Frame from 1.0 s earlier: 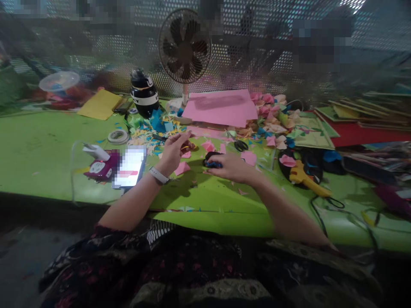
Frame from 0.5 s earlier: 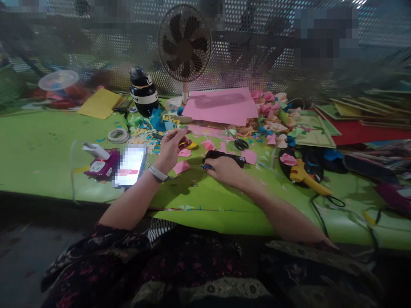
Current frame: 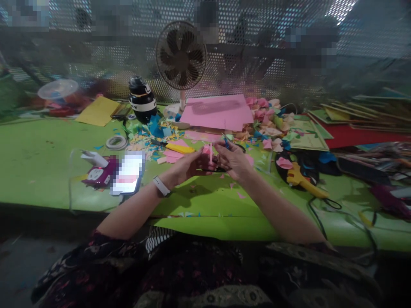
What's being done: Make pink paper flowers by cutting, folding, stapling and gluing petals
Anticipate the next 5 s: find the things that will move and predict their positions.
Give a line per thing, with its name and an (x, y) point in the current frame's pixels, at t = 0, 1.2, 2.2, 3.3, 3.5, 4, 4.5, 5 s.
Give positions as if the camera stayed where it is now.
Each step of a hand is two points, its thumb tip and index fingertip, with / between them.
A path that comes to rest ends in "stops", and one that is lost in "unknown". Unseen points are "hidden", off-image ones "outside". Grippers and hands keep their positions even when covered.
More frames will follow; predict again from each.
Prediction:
blue-handled needle tool: (227, 141) (224, 146) (219, 154) (215, 156) (215, 156) (210, 153) (209, 154) (210, 157)
small pink paper petal: (209, 153) (208, 153) (206, 152) (205, 152) (204, 152) (202, 150) (201, 150) (197, 149)
left hand: (205, 147)/(210, 158) (208, 158)/(209, 158) (204, 151)/(202, 152) (205, 152)/(203, 153) (204, 149)/(200, 153) (200, 145)/(195, 151) stops
right hand: (214, 145)/(217, 146) (209, 147)/(216, 152) (209, 149)/(213, 161) (208, 153)/(217, 165) (209, 154)/(209, 161) (206, 155)/(202, 155) (205, 157)/(200, 154) (201, 158)/(200, 153)

